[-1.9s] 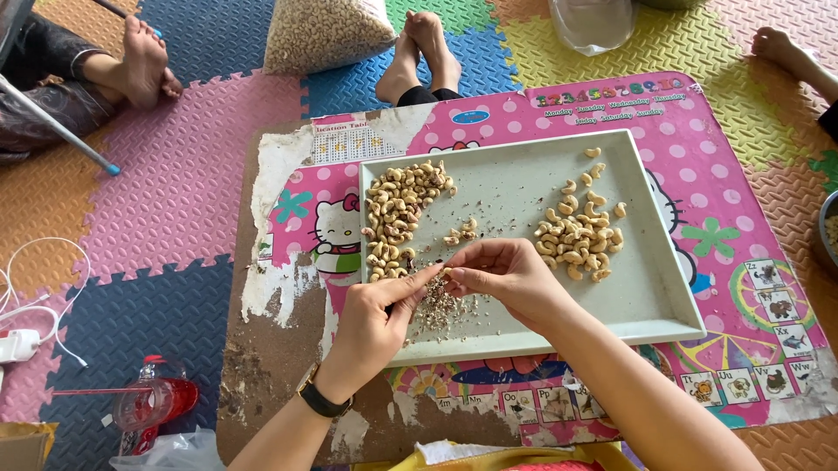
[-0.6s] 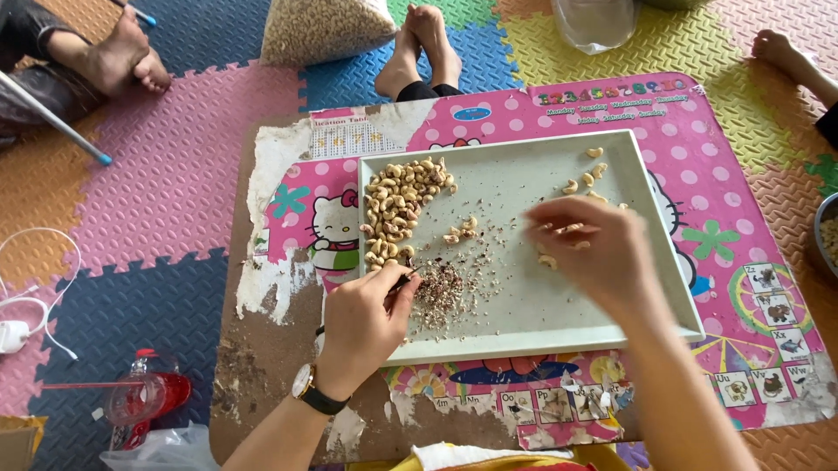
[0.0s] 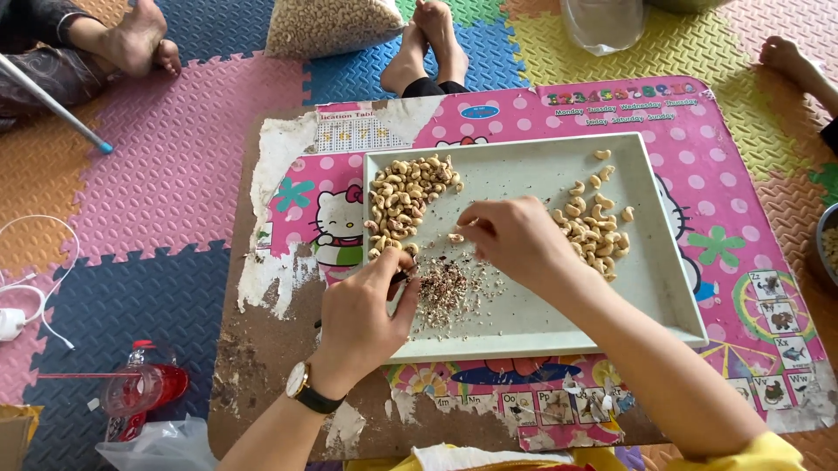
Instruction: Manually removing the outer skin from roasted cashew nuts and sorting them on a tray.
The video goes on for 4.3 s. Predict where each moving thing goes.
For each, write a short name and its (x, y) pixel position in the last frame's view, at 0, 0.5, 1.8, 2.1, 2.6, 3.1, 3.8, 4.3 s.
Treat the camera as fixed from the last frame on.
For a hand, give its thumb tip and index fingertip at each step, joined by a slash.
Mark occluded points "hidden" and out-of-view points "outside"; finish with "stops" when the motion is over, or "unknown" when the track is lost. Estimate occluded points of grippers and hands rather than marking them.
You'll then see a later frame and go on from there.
small black-handled peeling knife: (398, 279) (394, 280) (425, 292) stops
cashew nut with bits of skin: (456, 238) hidden (460, 271) stops
left hand: (419, 276)/(413, 271) (419, 270)/(404, 282) (427, 297)/(445, 252) (433, 301)/(451, 252) (430, 302)/(454, 254) (420, 296)/(457, 258) (421, 300)/(454, 257) (435, 297)/(458, 253)
right hand: (465, 231)/(459, 230) (452, 242)/(450, 238) (471, 277)/(458, 259) (473, 279)/(460, 259) (471, 281)/(461, 258) (470, 274)/(459, 260) stops

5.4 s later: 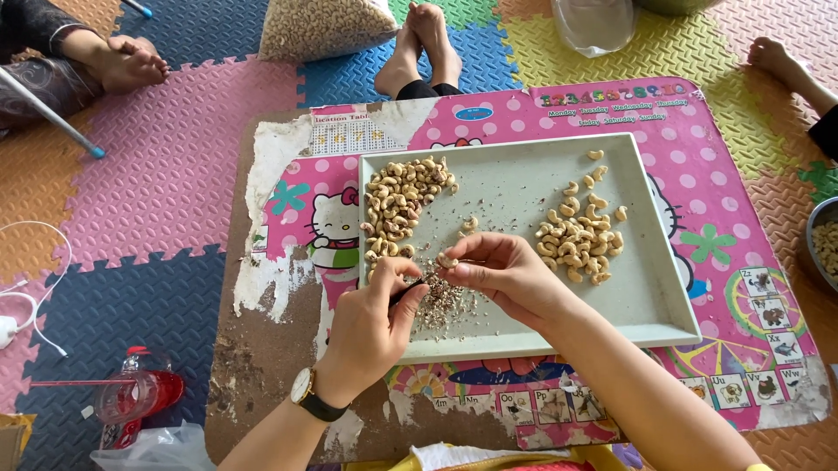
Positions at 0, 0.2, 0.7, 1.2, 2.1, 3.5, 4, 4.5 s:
cashew nut with bits of skin: (446, 262) (447, 267) (443, 271) (442, 273) (443, 271) (441, 275) stops
left hand: (423, 287)/(417, 275) (422, 285)/(442, 250) (419, 289)/(444, 255) (412, 285)/(440, 257) (424, 288)/(446, 252) (423, 288)/(446, 259) stops
right hand: (459, 268)/(452, 253) (448, 281)/(445, 247) (450, 287)/(452, 260) (445, 289)/(446, 263) (448, 286)/(446, 257) (447, 287)/(447, 261) (453, 287)/(448, 266) (453, 290)/(446, 270)

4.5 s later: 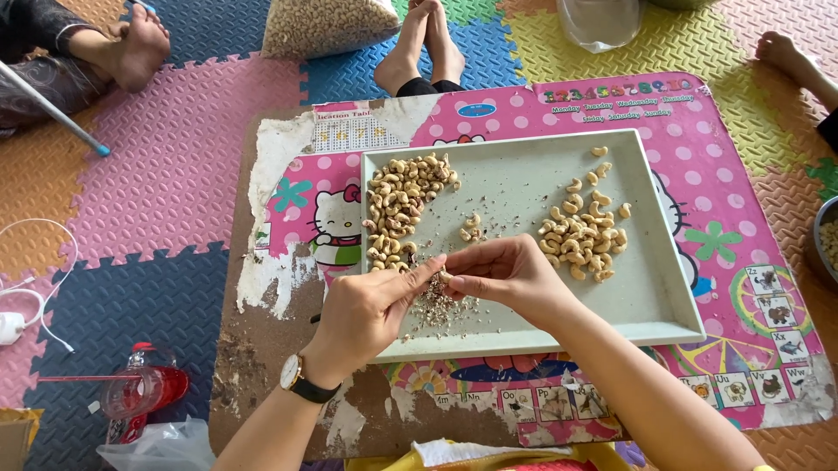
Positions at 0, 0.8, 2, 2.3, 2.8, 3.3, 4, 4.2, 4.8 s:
small black-handled peeling knife: (402, 298) (414, 292) (407, 299) (400, 298) (399, 292) (402, 281) (417, 293) stops
left hand: (421, 284)/(446, 260) (416, 284)/(443, 262) (423, 283)/(448, 259) (421, 280)/(443, 259) (420, 276)/(437, 254) (420, 273)/(430, 246) (424, 286)/(447, 259) stops
right hand: (454, 286)/(448, 267) (455, 288)/(447, 270) (452, 281)/(451, 259) (451, 280)/(450, 258) (456, 276)/(449, 252) (461, 267)/(446, 248) (455, 275)/(447, 259) stops

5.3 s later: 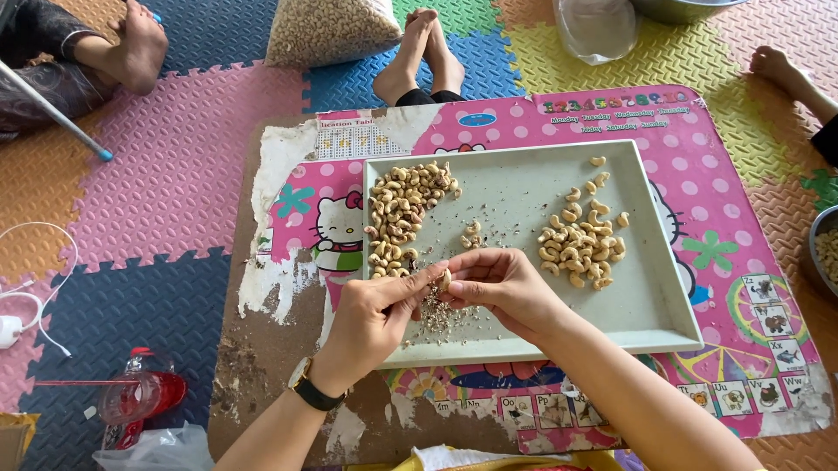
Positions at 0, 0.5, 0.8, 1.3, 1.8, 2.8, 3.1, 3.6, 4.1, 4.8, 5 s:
small black-handled peeling knife: (399, 305) (415, 300) (419, 298) (413, 300) (415, 299) (397, 306) (397, 307) (392, 307) (417, 295) stops
left hand: (424, 289)/(446, 268) (430, 293)/(451, 265) (428, 293)/(451, 269) (424, 291)/(449, 270) (427, 292)/(448, 265) (425, 290)/(445, 265) (421, 295)/(440, 286) (426, 294)/(447, 270) (429, 296)/(447, 264) stops

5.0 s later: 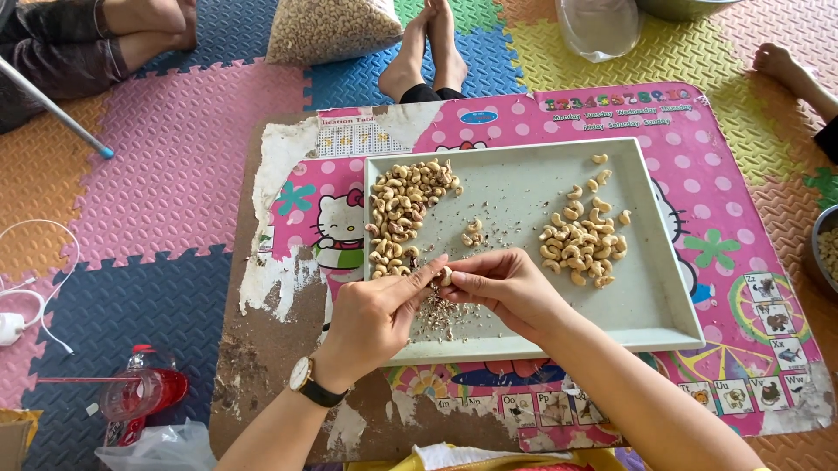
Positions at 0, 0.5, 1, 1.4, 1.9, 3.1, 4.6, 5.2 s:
small black-handled peeling knife: (419, 292) (417, 294) (418, 294) (416, 294) (400, 288) (395, 305) (396, 298) (424, 291)
left hand: (428, 289)/(448, 260) (426, 286)/(448, 259) (423, 284)/(448, 259) (422, 285)/(448, 260) (414, 287)/(427, 256) (408, 307)/(445, 271) (414, 293)/(435, 260) (428, 296)/(436, 255)
right hand: (459, 277)/(450, 265) (456, 279)/(449, 264) (457, 279)/(449, 265) (456, 281)/(453, 268) (454, 283)/(445, 263) (465, 296)/(462, 280) (459, 277)/(446, 265) (460, 275)/(446, 269)

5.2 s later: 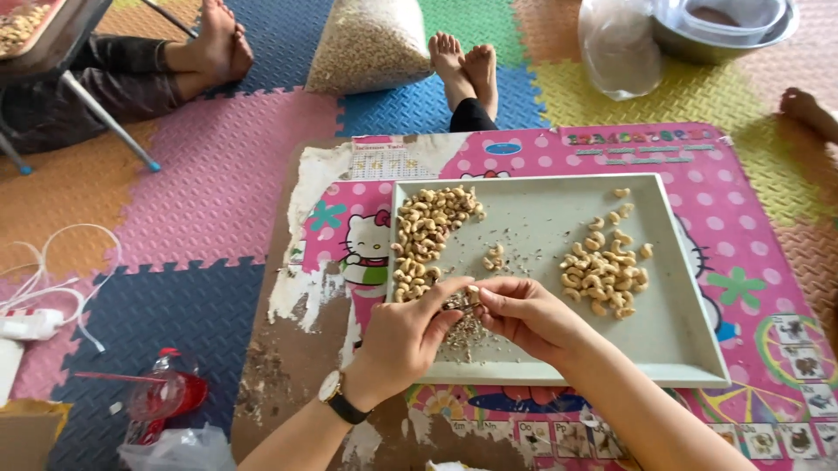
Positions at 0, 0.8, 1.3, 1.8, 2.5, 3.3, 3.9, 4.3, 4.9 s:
left hand: (459, 313)/(470, 274) (449, 304)/(470, 269) (461, 307)/(472, 274) (458, 315)/(478, 275) (462, 314)/(481, 275) (453, 317)/(481, 279) (455, 310)/(479, 274) (441, 309)/(461, 287) (454, 304)/(450, 289)
right hand: (489, 295)/(475, 289) (488, 296)/(478, 291) (490, 298)/(479, 293) (489, 300)/(479, 295) (491, 299)/(476, 290) (494, 307)/(487, 304) (491, 305)/(477, 300) (488, 313)/(476, 285) (598, 271)/(603, 254)

